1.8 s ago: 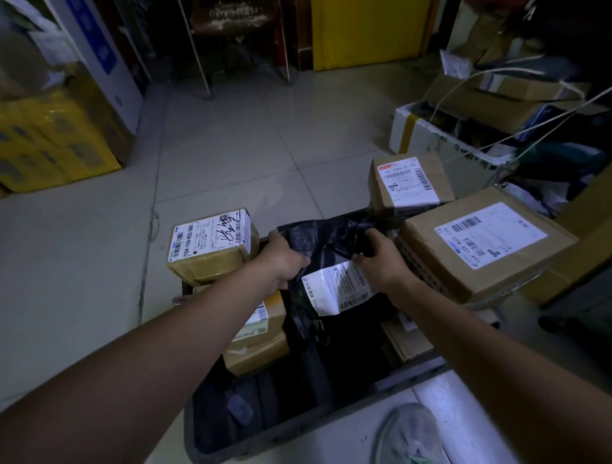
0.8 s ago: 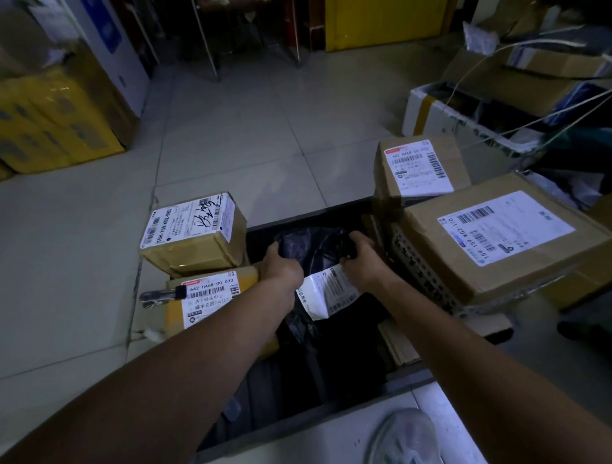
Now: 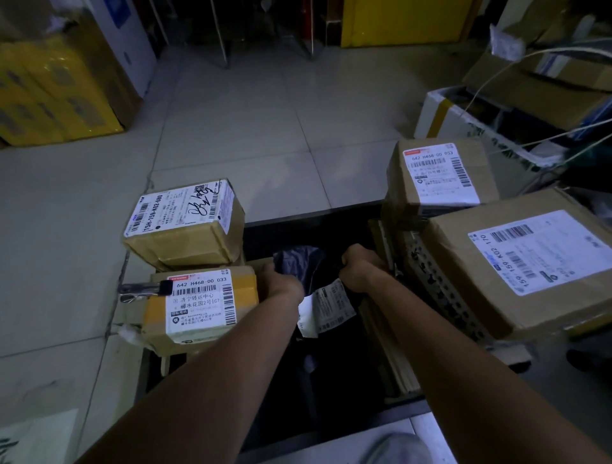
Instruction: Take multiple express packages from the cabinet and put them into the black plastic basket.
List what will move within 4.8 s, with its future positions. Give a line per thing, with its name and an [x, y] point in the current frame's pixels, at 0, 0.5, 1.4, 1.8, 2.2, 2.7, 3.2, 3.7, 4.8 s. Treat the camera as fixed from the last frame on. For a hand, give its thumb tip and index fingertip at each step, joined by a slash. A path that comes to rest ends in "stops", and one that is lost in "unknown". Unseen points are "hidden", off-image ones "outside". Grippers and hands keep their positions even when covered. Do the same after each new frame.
black plastic mailer with a loose white label: [320, 292] [326, 309] [334, 339] stops
right hand: [344, 268]/[347, 264] [346, 268]/[345, 265] [460, 207]/[443, 189] unknown

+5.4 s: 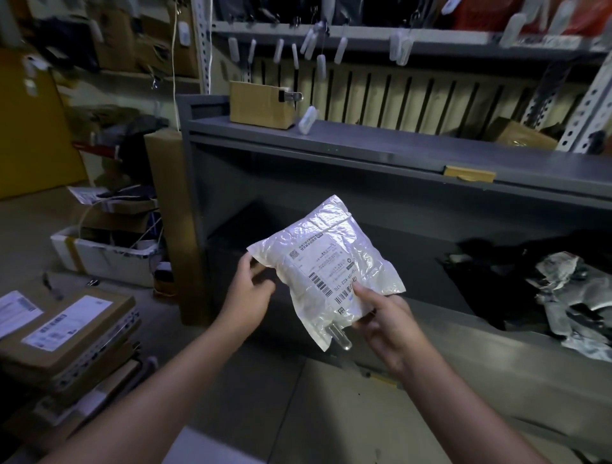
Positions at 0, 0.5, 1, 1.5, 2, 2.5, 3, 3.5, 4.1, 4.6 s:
white plastic mailer: [327, 269] [322, 273] [291, 273] [295, 280] [261, 255] [190, 238] [55, 262] outside outside outside
left hand: [275, 282]/[263, 247] [286, 293]/[299, 240] [283, 267]/[277, 273] [272, 265]/[279, 281] [189, 239]/[241, 281] [167, 244]/[174, 249] [32, 273]/[17, 268] outside outside outside
right hand: [350, 287]/[345, 284] [348, 288]/[342, 288] [360, 279]/[348, 281] [351, 309]/[331, 266] [296, 257]/[286, 254] [222, 233]/[218, 237] [99, 245]/[108, 239] outside outside outside

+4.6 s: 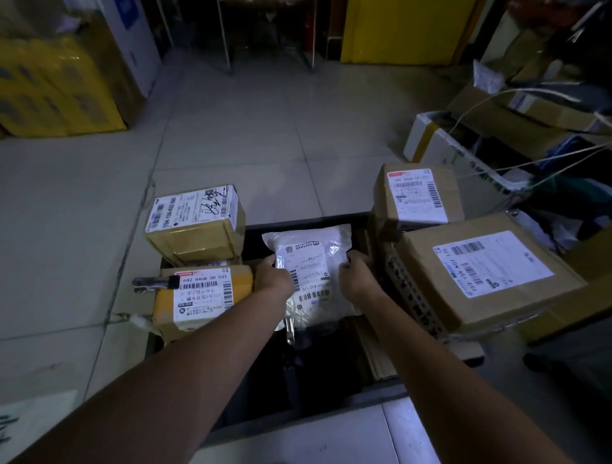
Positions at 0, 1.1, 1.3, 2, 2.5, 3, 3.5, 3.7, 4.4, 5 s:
white plastic mailer: [311, 276] [303, 292] [301, 291] hidden hidden hidden hidden hidden hidden hidden
left hand: [281, 272]/[279, 253] [289, 296]/[282, 275] [305, 295]/[299, 278] outside/[579, 244] unknown
right hand: [353, 279]/[348, 285] [333, 273]/[333, 260] [336, 254]/[336, 245] outside unknown

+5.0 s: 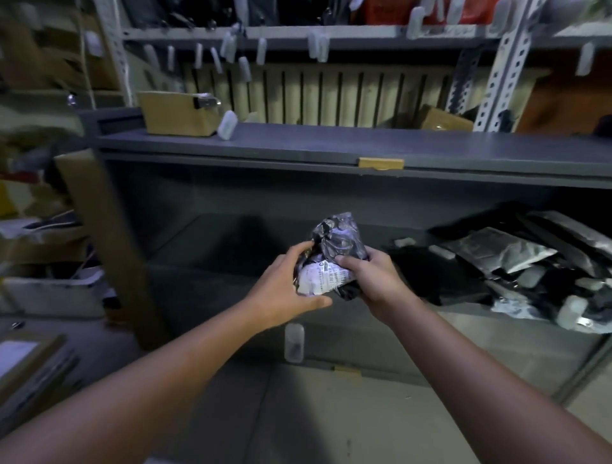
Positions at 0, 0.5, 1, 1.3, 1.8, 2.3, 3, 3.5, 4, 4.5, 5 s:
crinkled silver-gray mailer: [330, 258] [222, 305] [217, 292] [223, 298] [242, 286] [247, 310] [210, 300] [221, 271] [177, 290] [45, 326] outside
left hand: [333, 302]/[314, 241] [232, 320]/[216, 293] [210, 297]/[214, 291] [219, 297]/[228, 292] [203, 289]/[206, 266] [238, 343]/[254, 281] [189, 284]/[211, 293] [155, 263]/[166, 273] [182, 295]/[180, 287] [34, 330]/[38, 325] outside
right hand: [337, 263]/[332, 255] [242, 279]/[243, 281] [266, 293]/[254, 244] [264, 313]/[225, 271] [252, 279]/[266, 301] [254, 291]/[243, 306] [246, 289]/[246, 289] [247, 285]/[247, 278] [202, 302]/[204, 304] [99, 307]/[92, 302] outside

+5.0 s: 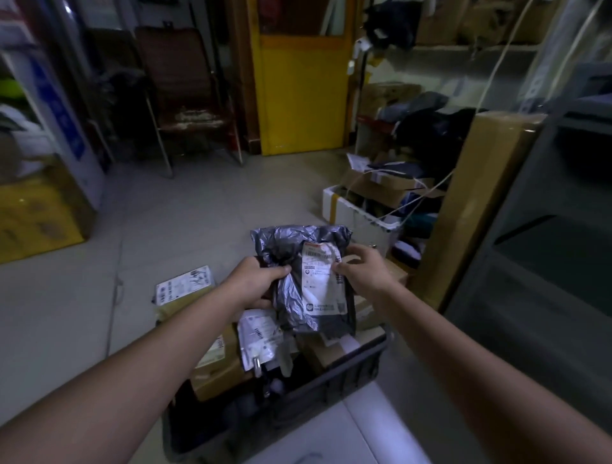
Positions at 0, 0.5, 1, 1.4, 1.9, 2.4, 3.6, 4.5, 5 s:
crinkled silver-gray mailer: [311, 278] [268, 289] [270, 310] [269, 315] [269, 320] [269, 330] [303, 374] hidden hidden
left hand: [291, 267]/[288, 269] [253, 279]/[250, 281] [257, 297]/[252, 303] [254, 305]/[246, 311] unknown
right hand: [332, 264]/[334, 257] [287, 274]/[288, 277] [286, 293]/[285, 295] [285, 300]/[284, 302] [282, 302]/[283, 303] [281, 311]/[286, 314] [539, 291]/[539, 294] unknown

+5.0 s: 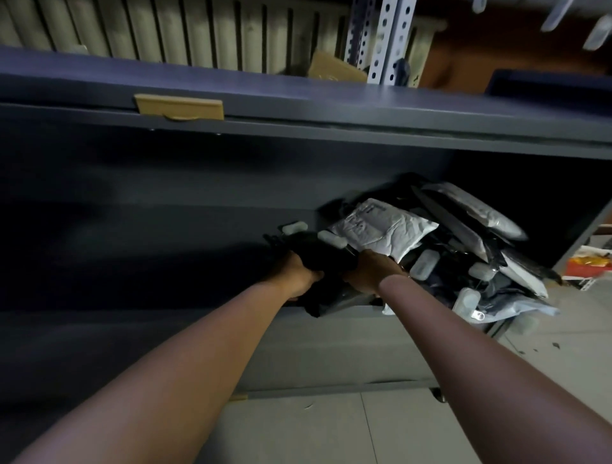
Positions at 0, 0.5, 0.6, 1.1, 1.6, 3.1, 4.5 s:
bulky black mailer with a red-marked label: [327, 276] [274, 288] [254, 288] [94, 335] outside outside outside
left hand: [322, 273]/[321, 263] [272, 284]/[254, 271] [250, 286]/[231, 269] [83, 351]/[77, 309] outside outside outside
right hand: [339, 271]/[356, 261] [276, 304]/[287, 282] [260, 307]/[271, 285] [107, 371]/[156, 321] outside outside outside

